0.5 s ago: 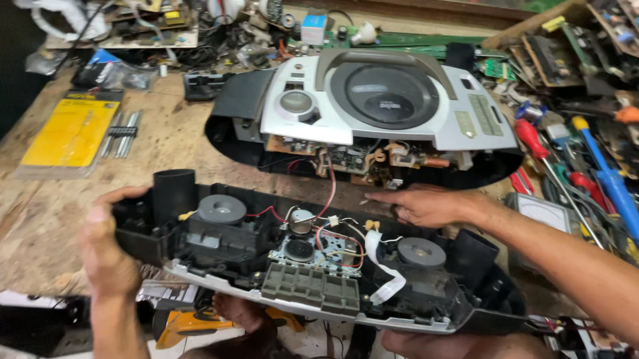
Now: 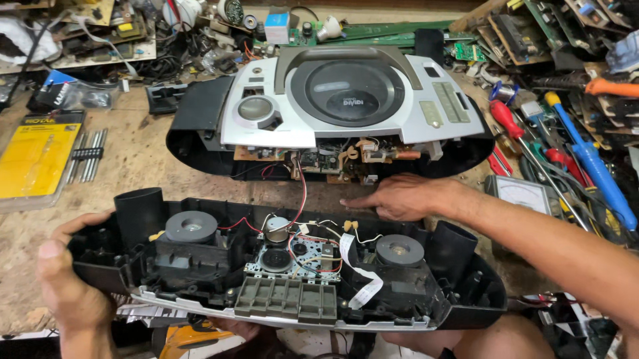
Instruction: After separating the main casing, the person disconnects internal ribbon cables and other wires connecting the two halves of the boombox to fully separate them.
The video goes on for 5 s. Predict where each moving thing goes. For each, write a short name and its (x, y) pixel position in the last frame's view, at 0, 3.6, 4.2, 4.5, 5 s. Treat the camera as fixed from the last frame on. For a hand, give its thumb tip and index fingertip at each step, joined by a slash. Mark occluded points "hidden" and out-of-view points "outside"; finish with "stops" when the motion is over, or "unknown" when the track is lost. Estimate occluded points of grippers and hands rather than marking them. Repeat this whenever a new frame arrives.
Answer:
boombox front half with speakers: (292, 267) (271, 255) (292, 263) (288, 280) (284, 275)
left hand: (58, 246)/(99, 219) (104, 192)/(132, 181) (88, 185)/(124, 183) (115, 172)/(123, 163) (108, 169)/(125, 187)
right hand: (383, 211)/(340, 204) (481, 127)/(471, 119) (435, 150)/(449, 101) (431, 129)/(446, 100) (436, 135)/(456, 95)

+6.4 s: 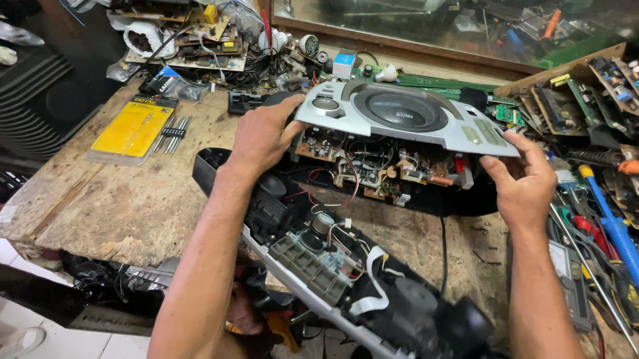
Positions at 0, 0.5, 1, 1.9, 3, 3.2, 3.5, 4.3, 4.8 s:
boombox front half with speakers: (321, 259) (321, 259) (320, 263) (339, 247) (323, 238) (326, 236) (329, 236) (334, 234) (328, 242)
thin cable with white connector: (354, 247) (354, 247) (354, 247) (354, 247) (354, 247) (354, 247) (354, 247) (354, 247) (358, 225)
left hand: (305, 122)/(307, 97) (307, 112)/(307, 94) (302, 118)/(306, 102) (286, 152)/(285, 113) (168, 219)/(165, 180) (176, 214)/(177, 177) (175, 200)/(180, 173) (323, 252)/(322, 239) (318, 258)/(318, 246)
right hand: (485, 158)/(506, 135) (499, 186)/(535, 146) outside/(481, 336) (473, 325)/(491, 272) (469, 328)/(495, 265) (475, 333)/(496, 263) (491, 334)/(498, 260) (406, 179)/(408, 143) (364, 217)/(366, 209)

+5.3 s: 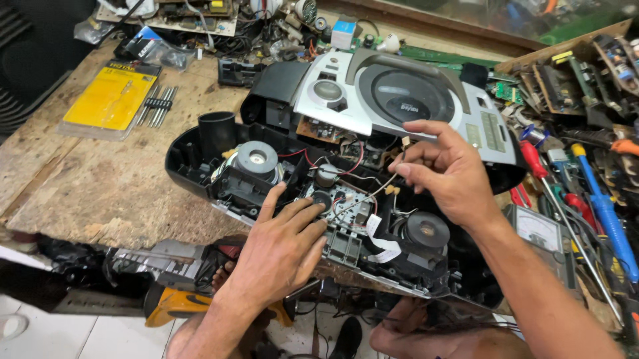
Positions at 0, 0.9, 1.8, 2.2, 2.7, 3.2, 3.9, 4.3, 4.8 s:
boombox front half with speakers: (339, 214) (342, 218) (343, 213) (344, 213) (344, 213) (353, 207) (362, 201) (350, 201) (341, 212)
silver and black boombox main body: (389, 122) (389, 122) (389, 122) (389, 122) (390, 121) (402, 112) (409, 112) (399, 113) (397, 117)
thin cable with white connector: (373, 193) (382, 185) (384, 188) (384, 187) (388, 191) stops
left hand: (326, 241)/(324, 226) (326, 243)/(322, 229) (327, 243)/(325, 227) (327, 243)/(325, 229) (329, 238)/(327, 224) (335, 230)/(332, 217) (338, 199)/(335, 200) (320, 159)/(326, 146) (315, 193)/(314, 177)
right hand: (398, 167)/(403, 128) (410, 156)/(421, 152) (412, 154)/(410, 153) (414, 152)/(408, 159) (440, 167)/(452, 117) (458, 122)/(473, 94) (471, 117)/(510, 101) (466, 121)/(509, 102) (459, 124)/(510, 103)

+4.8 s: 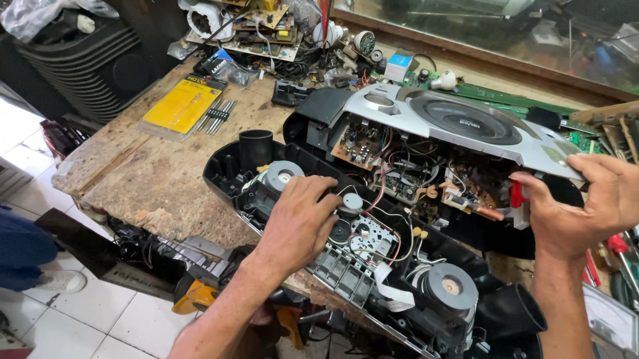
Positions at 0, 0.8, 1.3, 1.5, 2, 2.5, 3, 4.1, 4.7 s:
boombox front half with speakers: (357, 244) (350, 251) (339, 263) stops
silver and black boombox main body: (437, 156) (443, 156) (446, 156) (447, 156) (449, 156) (449, 157) (450, 157) hidden (439, 156)
left hand: (336, 219)/(337, 203) (330, 222)/(313, 176) (311, 218)/(314, 193) (303, 205)/(315, 197) (308, 196)/(312, 195) (312, 193)/(307, 197) (260, 185)/(281, 173) (311, 214)/(322, 203) (314, 215)/(324, 207)

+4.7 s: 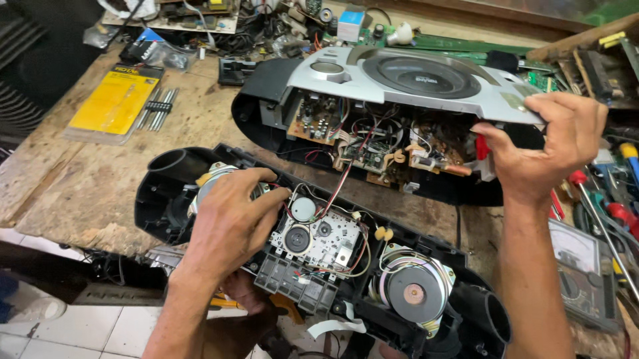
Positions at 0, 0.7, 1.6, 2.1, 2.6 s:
silver and black boombox main body: (399, 118) (399, 120) (396, 117) (405, 119) (413, 121)
left hand: (277, 202)/(285, 191) (350, 264)/(370, 246) (348, 276)/(349, 240) (347, 267)/(342, 247) (330, 253)/(325, 246)

